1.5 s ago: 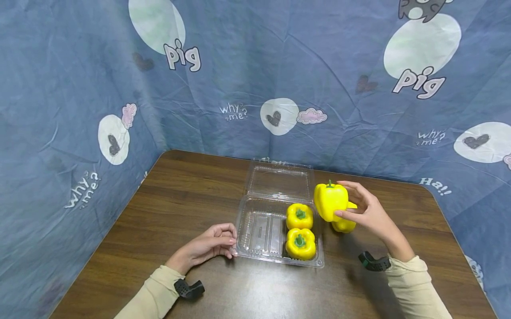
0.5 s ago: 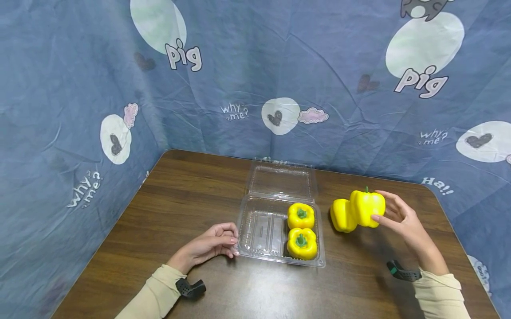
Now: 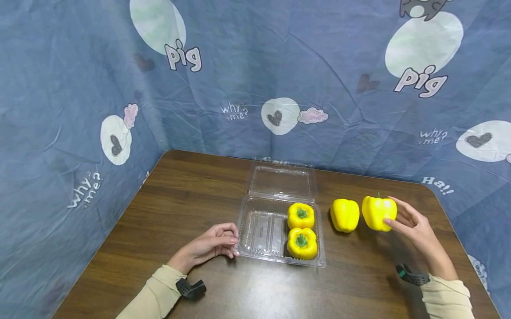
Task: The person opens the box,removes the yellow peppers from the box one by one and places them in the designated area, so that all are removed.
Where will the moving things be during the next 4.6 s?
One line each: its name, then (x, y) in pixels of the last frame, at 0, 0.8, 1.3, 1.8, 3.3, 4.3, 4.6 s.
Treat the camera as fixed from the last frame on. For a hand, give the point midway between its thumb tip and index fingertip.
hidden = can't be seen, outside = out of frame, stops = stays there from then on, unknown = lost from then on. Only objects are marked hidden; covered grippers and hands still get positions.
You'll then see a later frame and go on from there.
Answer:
right hand: (377, 208) (376, 214) (377, 215) (376, 216) (379, 215) (367, 214) (343, 224)

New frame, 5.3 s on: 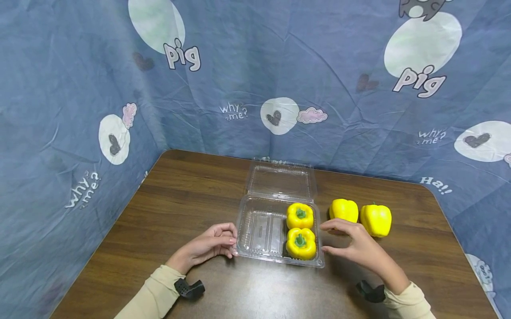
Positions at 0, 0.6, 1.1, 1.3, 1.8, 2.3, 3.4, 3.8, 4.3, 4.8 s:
yellow bell pepper: (301, 244) (298, 243) (288, 242) (286, 243) (285, 243) (286, 242) (292, 239) (300, 236) (311, 238) (324, 240)
yellow bell pepper: (299, 216) (299, 216) (287, 213) (280, 216) stops
right hand: (313, 237) (299, 241) (284, 242) (280, 243) (277, 244) (277, 244) (288, 237) (297, 234) (309, 235) (324, 237)

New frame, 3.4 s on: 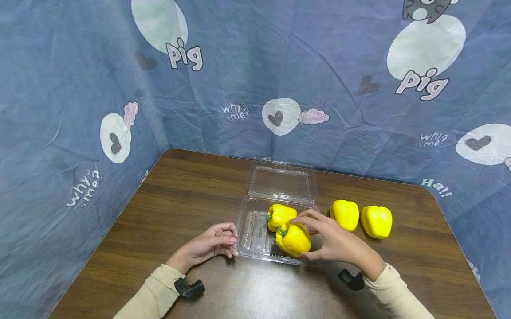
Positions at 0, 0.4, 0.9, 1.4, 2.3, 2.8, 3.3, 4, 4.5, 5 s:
yellow bell pepper: (293, 240) (301, 237) (312, 239) (325, 241) (345, 249) (349, 254) stops
right hand: (288, 237) (298, 235) (310, 237) (325, 238) (345, 247) (348, 250) (350, 251) (350, 249) stops

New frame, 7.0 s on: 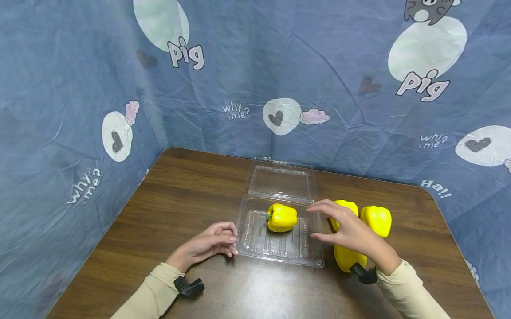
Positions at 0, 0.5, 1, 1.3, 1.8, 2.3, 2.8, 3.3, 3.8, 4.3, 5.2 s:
yellow bell pepper: (282, 218) (282, 218) (282, 218) (281, 217) (281, 219) (281, 220) (284, 219) (292, 218) (308, 219) (318, 222) (362, 230)
right hand: (301, 223) (285, 222) (274, 222) (273, 220) (272, 220) (273, 220) (277, 219) (287, 218) (303, 219) (317, 219) (362, 227)

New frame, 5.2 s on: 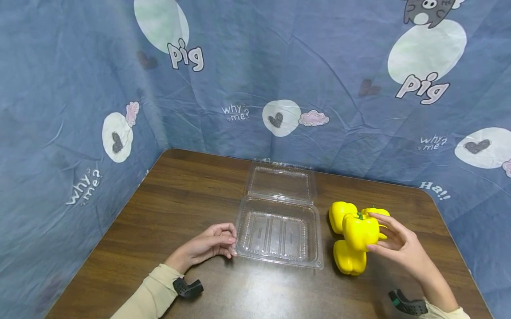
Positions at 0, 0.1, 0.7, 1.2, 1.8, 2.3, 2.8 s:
yellow bell pepper: (361, 232) (366, 234) (384, 244) (386, 256) (385, 261) stops
right hand: (361, 229) (365, 231) (384, 241) (385, 249) stops

